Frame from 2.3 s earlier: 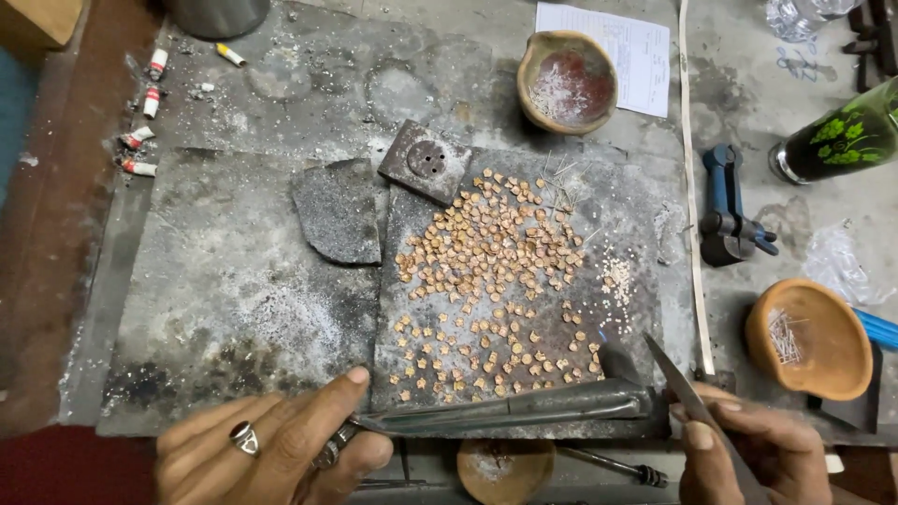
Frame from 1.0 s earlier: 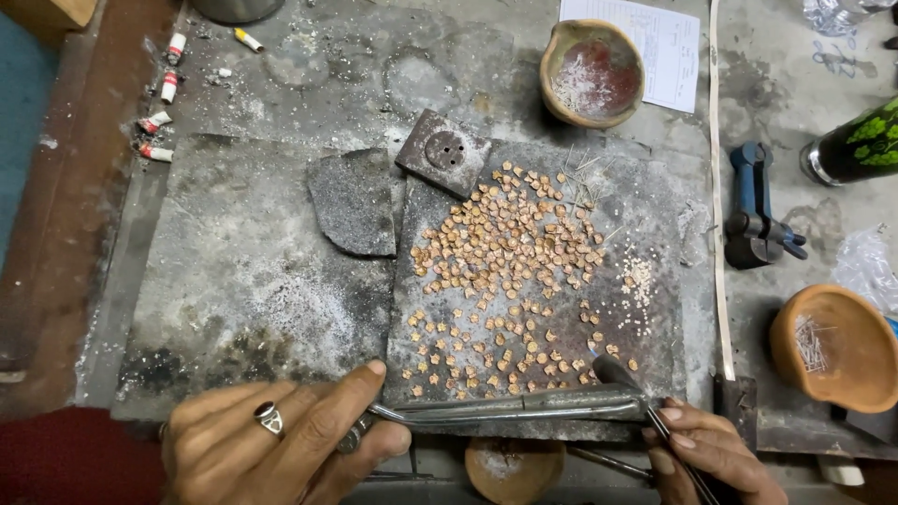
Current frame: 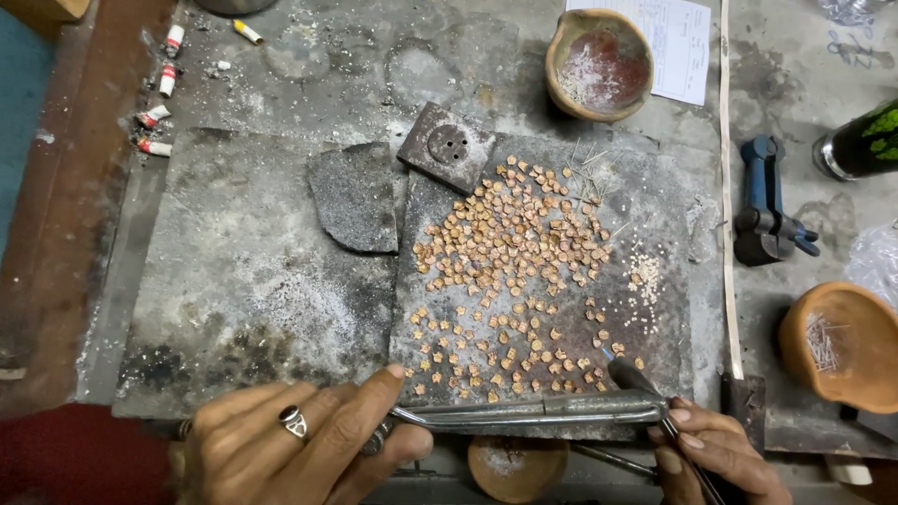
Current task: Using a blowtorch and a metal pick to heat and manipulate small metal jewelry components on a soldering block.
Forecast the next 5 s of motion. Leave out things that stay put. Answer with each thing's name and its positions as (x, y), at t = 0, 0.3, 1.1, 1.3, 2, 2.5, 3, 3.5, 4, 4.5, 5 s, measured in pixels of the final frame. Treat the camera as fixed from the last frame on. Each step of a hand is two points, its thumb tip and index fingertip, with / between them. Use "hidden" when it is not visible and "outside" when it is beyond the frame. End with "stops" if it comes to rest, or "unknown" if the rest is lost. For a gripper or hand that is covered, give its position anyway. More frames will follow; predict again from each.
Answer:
metal blowtorch: (522, 412) (524, 411) (524, 406) (522, 413) (470, 379) (481, 383) (487, 387) (500, 390) (544, 407) (551, 413) (554, 408)
long metal tweezers: (688, 456) (689, 457) (687, 456) (687, 459) (750, 349) (804, 255) (780, 84) (822, 283) (781, 429) (770, 433) (762, 429)
left hand: (433, 432)/(397, 372) (435, 431)/(400, 372) (437, 429)/(400, 369) (419, 436)/(386, 370) (323, 420)/(300, 355) (346, 428)/(322, 363) (357, 430)/(330, 363) (375, 431)/(353, 367) (438, 436)/(411, 374) (446, 436)/(420, 375) (456, 430)/(427, 375)

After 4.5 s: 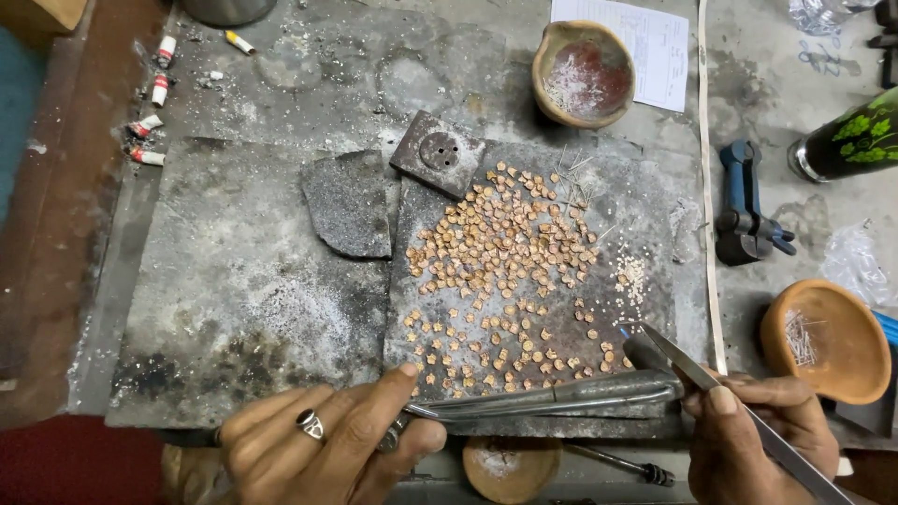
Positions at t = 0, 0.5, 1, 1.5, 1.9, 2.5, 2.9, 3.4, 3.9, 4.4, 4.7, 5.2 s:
metal blowtorch: (540, 401) (543, 397) (546, 395) (548, 392) (548, 395) (549, 400) (551, 395) (553, 397) (512, 411) (515, 399) stops
long metal tweezers: (751, 421) (743, 417) (742, 417) (742, 417) (742, 416) (746, 422) (748, 428) (749, 428) (705, 448) (684, 453) stops
left hand: (440, 426)/(414, 369) (450, 421)/(421, 369) (456, 421)/(428, 370) (458, 418)/(432, 368) (458, 424)/(432, 367) (453, 425)/(428, 373) (456, 424)/(430, 375) (458, 427)/(430, 376) (410, 432)/(382, 374) (421, 424)/(394, 370) stops
right hand: (721, 387)/(732, 396) (715, 386)/(725, 393) (712, 387)/(724, 394) (716, 388)/(727, 397) (715, 388)/(728, 396) (715, 390)/(730, 399) (711, 388)/(726, 395) (714, 391)/(728, 397) (682, 434)/(705, 435) (662, 440)/(686, 440) stops

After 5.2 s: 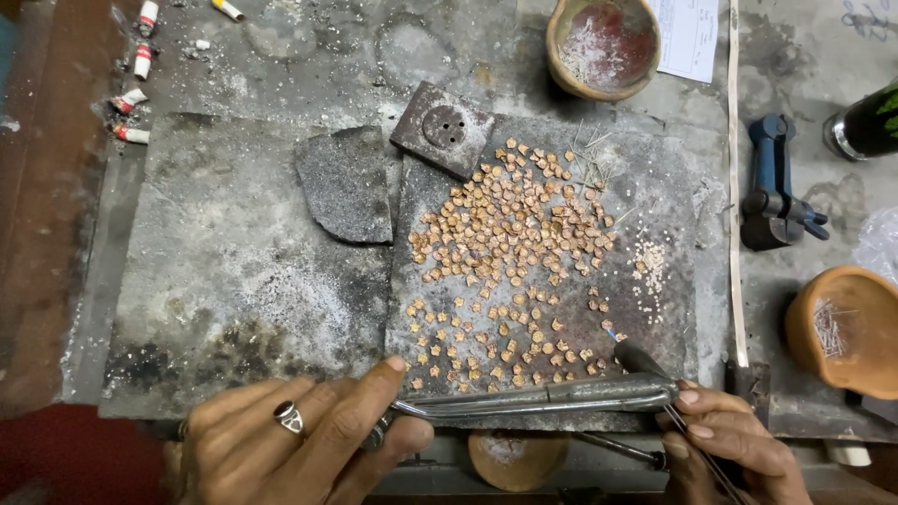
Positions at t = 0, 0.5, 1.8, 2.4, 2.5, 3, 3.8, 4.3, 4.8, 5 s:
metal blowtorch: (529, 400) (528, 397) (486, 380) (483, 351) (486, 350) (468, 335) (472, 332) (468, 330) (463, 325) (453, 313)
long metal tweezers: (700, 450) (699, 450) (697, 445) (821, 355) (828, 263) (833, 94) (846, 135) (844, 337) (665, 481) (700, 460)
left hand: (429, 427)/(399, 365) (433, 426)/(400, 365) (345, 422)/(318, 353) (337, 403)/(316, 346) (343, 403)/(320, 346) (330, 390)/(302, 332) (341, 386)/(312, 335) (339, 385)/(315, 335) (330, 381)/(310, 334) (326, 371)/(312, 328)
right hand: (675, 432)/(699, 436) (676, 436)/(698, 436) (700, 468)/(718, 454) (784, 358)/(785, 339) (782, 261)/(779, 255) (739, 104)/(763, 113) (746, 140)/(776, 145) (754, 308)/(779, 328) outside (717, 497)/(662, 497)

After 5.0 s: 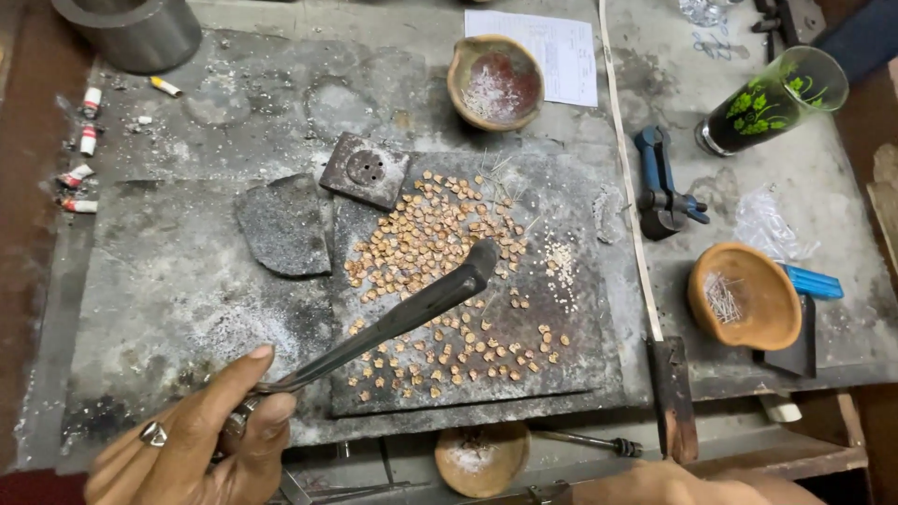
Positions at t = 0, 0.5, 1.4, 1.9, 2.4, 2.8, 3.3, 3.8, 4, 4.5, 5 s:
metal blowtorch: (386, 327) (410, 346) (411, 356) (408, 355) (392, 334) (385, 334) (387, 337) (393, 338) (394, 337) stops
long metal tweezers: (616, 429) (678, 382) (659, 376) (679, 365) (745, 298) (623, 65) (571, 74) (680, 161) (682, 180) (689, 164) (697, 205)
clay bowl with dark red interior: (495, 83) (495, 83) (495, 83) (495, 83) (495, 83) (495, 83) (493, 90) (573, 137) (582, 142) (594, 152) (598, 182)
left hand: (273, 390)/(258, 355) (290, 403)/(267, 359) (297, 409)/(274, 361) (294, 408)/(269, 360) (273, 399)/(249, 356) (268, 401)/(243, 361) (260, 407)/(235, 358) (269, 403)/(243, 356) (271, 403)/(246, 356) (275, 399)/(250, 355) (279, 395)/(253, 354)
right hand: (639, 462)/(598, 472) (642, 367)/(660, 350) (623, 364)/(637, 343) (644, 355)/(656, 335) (720, 289)/(721, 261) (568, 52)/(569, 55) (521, 80)/(527, 65) (617, 117)/(632, 95) (630, 117)/(650, 105) (654, 142)/(676, 134) (657, 189)/(680, 191)

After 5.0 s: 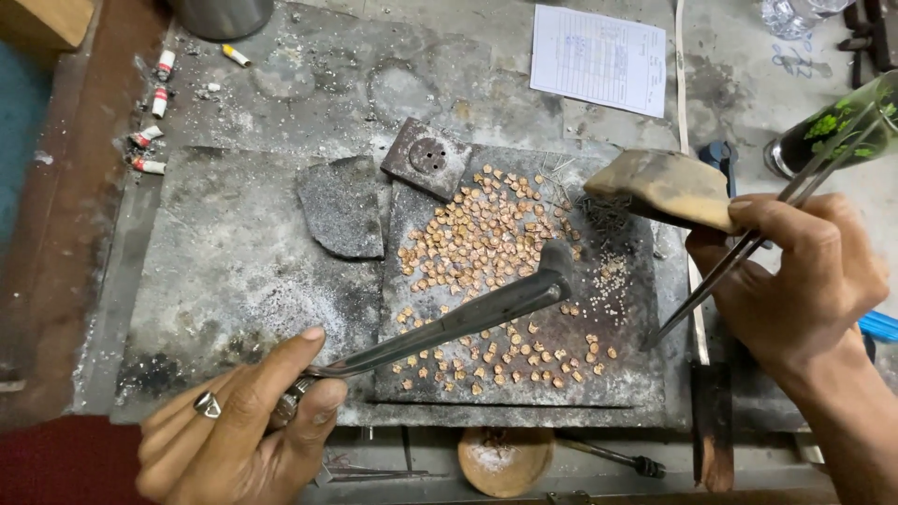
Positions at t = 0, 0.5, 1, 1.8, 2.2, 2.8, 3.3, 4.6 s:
metal blowtorch: (449, 327) (450, 322) (444, 318) (439, 317) (442, 320) (435, 324) (432, 369) (461, 348)
long metal tweezers: (769, 224) (788, 232) (779, 225) (767, 229) (760, 225) (704, 54) (798, 247) (790, 303)
clay bowl with dark red interior: (664, 191) (672, 195) (672, 183) (673, 178) (672, 173) (624, 62) (620, 75) (620, 75)
left hand: (330, 380)/(306, 336) (332, 380)/(308, 336) (337, 378)/(312, 335) (326, 373)/(306, 329) (328, 378)/(305, 327) (322, 379)/(302, 333) (315, 414)/(314, 345) (357, 388)/(336, 343)
right hand: (723, 204)/(752, 208) (715, 212)/(763, 222) (719, 203)/(762, 210) (705, 213)/(750, 212) (711, 204)/(750, 198) (657, 70)/(677, 59) (754, 247)/(752, 227) (736, 297)/(749, 295)

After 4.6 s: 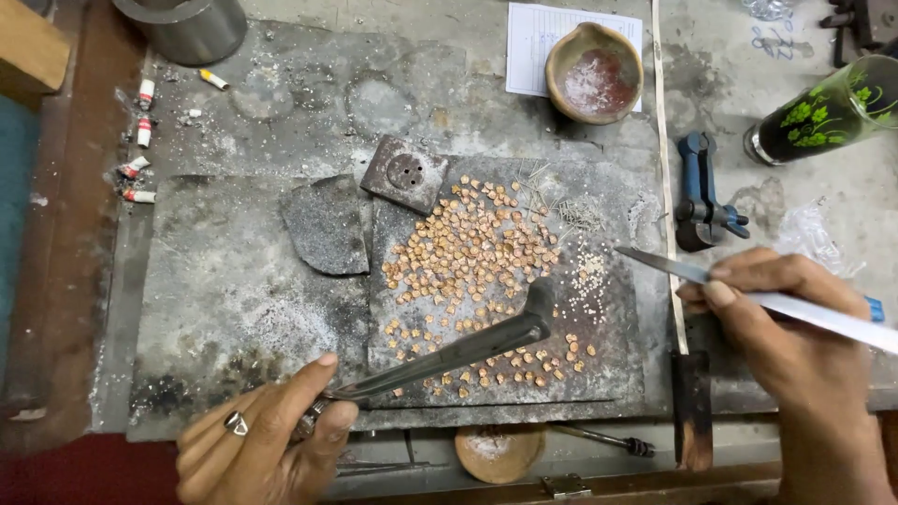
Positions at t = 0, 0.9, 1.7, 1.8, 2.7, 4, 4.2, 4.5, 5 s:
metal blowtorch: (442, 359) (491, 393) (498, 391) (498, 390) (501, 392) (501, 390) (500, 390) (478, 382) (468, 391)
long metal tweezers: (758, 297) (699, 421) (700, 417) (699, 417) (690, 414) (688, 416) (689, 418) (684, 412) (669, 416)
left hand: (345, 404)/(325, 361) (406, 422)/(387, 381) (421, 418)/(398, 381) (421, 418)/(398, 381) (419, 422)/(400, 379) (419, 427)/(403, 376) (419, 426)/(403, 378) (392, 419)/(371, 373) (376, 424)/(361, 379)
right hand: (708, 293)/(720, 290) (660, 396)/(669, 386) (658, 393)/(667, 383) (658, 393)/(667, 383) (657, 391)/(665, 382) (654, 393)/(664, 385) (653, 392)/(663, 384) (659, 394)/(670, 388) (630, 389)/(646, 382)

